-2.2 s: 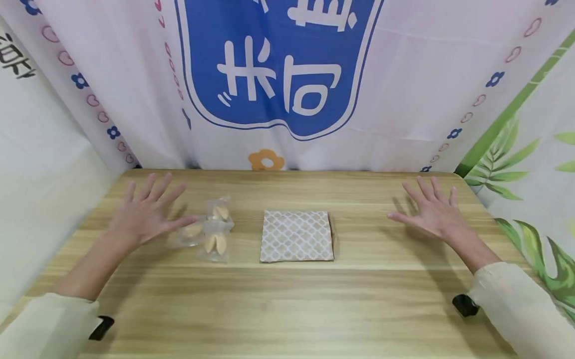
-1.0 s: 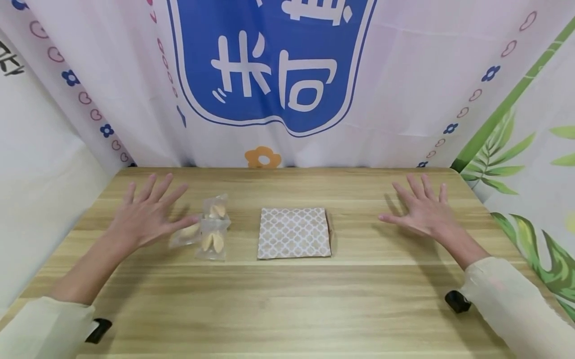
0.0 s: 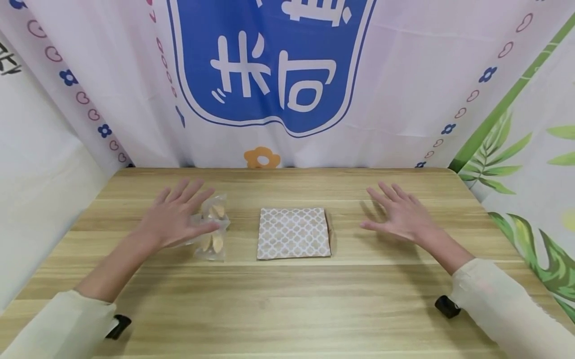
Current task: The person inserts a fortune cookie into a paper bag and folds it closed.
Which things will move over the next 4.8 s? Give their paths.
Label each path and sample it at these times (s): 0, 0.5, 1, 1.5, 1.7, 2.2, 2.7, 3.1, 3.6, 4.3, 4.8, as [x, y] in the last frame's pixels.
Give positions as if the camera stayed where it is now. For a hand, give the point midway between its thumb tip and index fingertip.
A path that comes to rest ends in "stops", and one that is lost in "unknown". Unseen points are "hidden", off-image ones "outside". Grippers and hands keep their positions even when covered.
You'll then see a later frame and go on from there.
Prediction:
patterned paper bag: [295, 233] [295, 233] [295, 233] [295, 233] [294, 233] [296, 226] [300, 218] [300, 232] [304, 225] stops
left hand: [208, 206] [216, 210] [234, 213] [246, 216] [246, 215] unknown
right hand: [357, 205] [346, 209] [331, 212] [320, 219] [315, 224] [316, 232] [313, 229] [313, 233] [308, 237] [300, 231] [287, 227]

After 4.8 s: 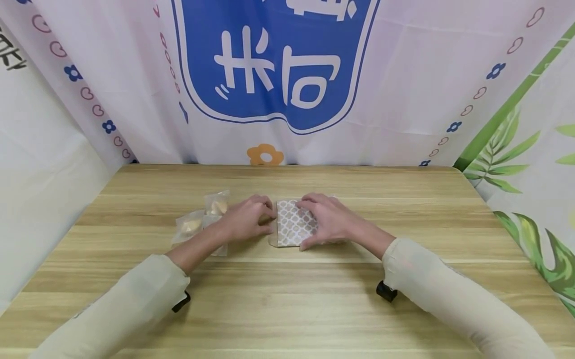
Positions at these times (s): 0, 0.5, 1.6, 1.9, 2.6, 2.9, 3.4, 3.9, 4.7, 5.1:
left hand: [267, 224] [269, 222] [268, 218] [269, 219] [272, 211] [271, 209] [271, 210] [276, 217] stops
right hand: [290, 224] [288, 225] [289, 225] [289, 225] [289, 224] [289, 221] [290, 219] [291, 219] [298, 217] [306, 219]

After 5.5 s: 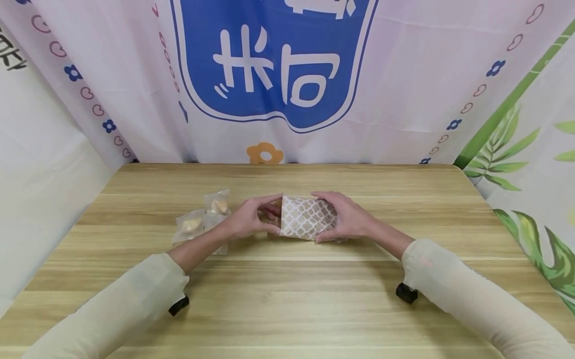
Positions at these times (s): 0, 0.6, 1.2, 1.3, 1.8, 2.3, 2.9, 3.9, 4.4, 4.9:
wrapped fortune cookie: [218, 204] [218, 204] [218, 204] [218, 204] [218, 204] [218, 204] [218, 205] [217, 200] [227, 202] [241, 204]
left hand: [274, 213] [275, 214] [271, 215] [269, 215] [239, 199] [220, 199] [218, 204] [218, 200] [227, 199] [239, 204]

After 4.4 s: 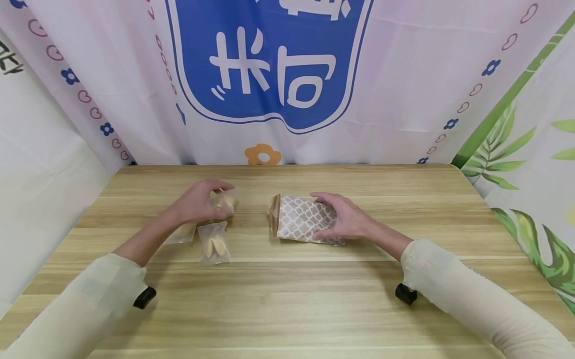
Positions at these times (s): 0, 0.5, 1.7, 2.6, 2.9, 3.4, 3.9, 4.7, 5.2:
wrapped fortune cookie: [225, 203] [238, 205] [259, 213] [266, 209] [265, 210] [266, 211] [269, 213] [271, 213] [274, 213]
left hand: [225, 200] [237, 205] [258, 211] [263, 212] [264, 214] [262, 213] [265, 217] stops

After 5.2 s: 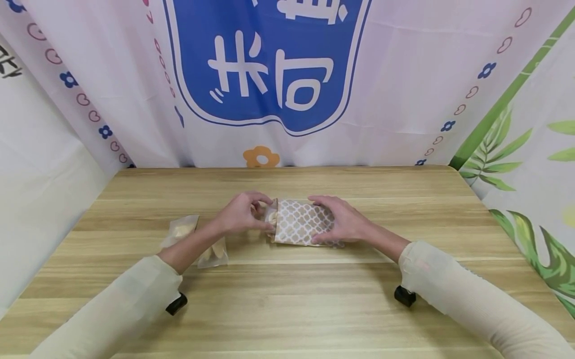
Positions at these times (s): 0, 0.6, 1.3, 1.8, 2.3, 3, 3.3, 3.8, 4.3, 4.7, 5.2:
wrapped fortune cookie: [213, 252] [213, 252] [213, 252] [213, 252] [213, 252] [213, 252] [213, 252] [213, 252] [211, 249] [217, 236] [216, 236]
left hand: [265, 217] [266, 221] [267, 217] [268, 216] [267, 218] [251, 212] [234, 210] [220, 219] [220, 221] [222, 212] [220, 210]

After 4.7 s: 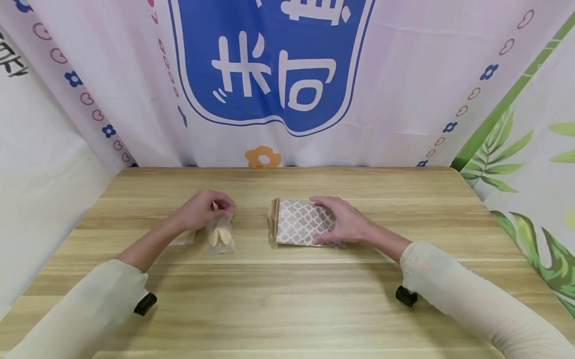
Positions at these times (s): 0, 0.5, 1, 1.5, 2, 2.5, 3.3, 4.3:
wrapped fortune cookie: [220, 235] [219, 235] [218, 236] [220, 236] [221, 232] [226, 226] [244, 219] [262, 212]
left hand: [225, 211] [223, 209] [219, 221] [214, 232] [215, 230] [219, 225] [235, 220] [250, 213]

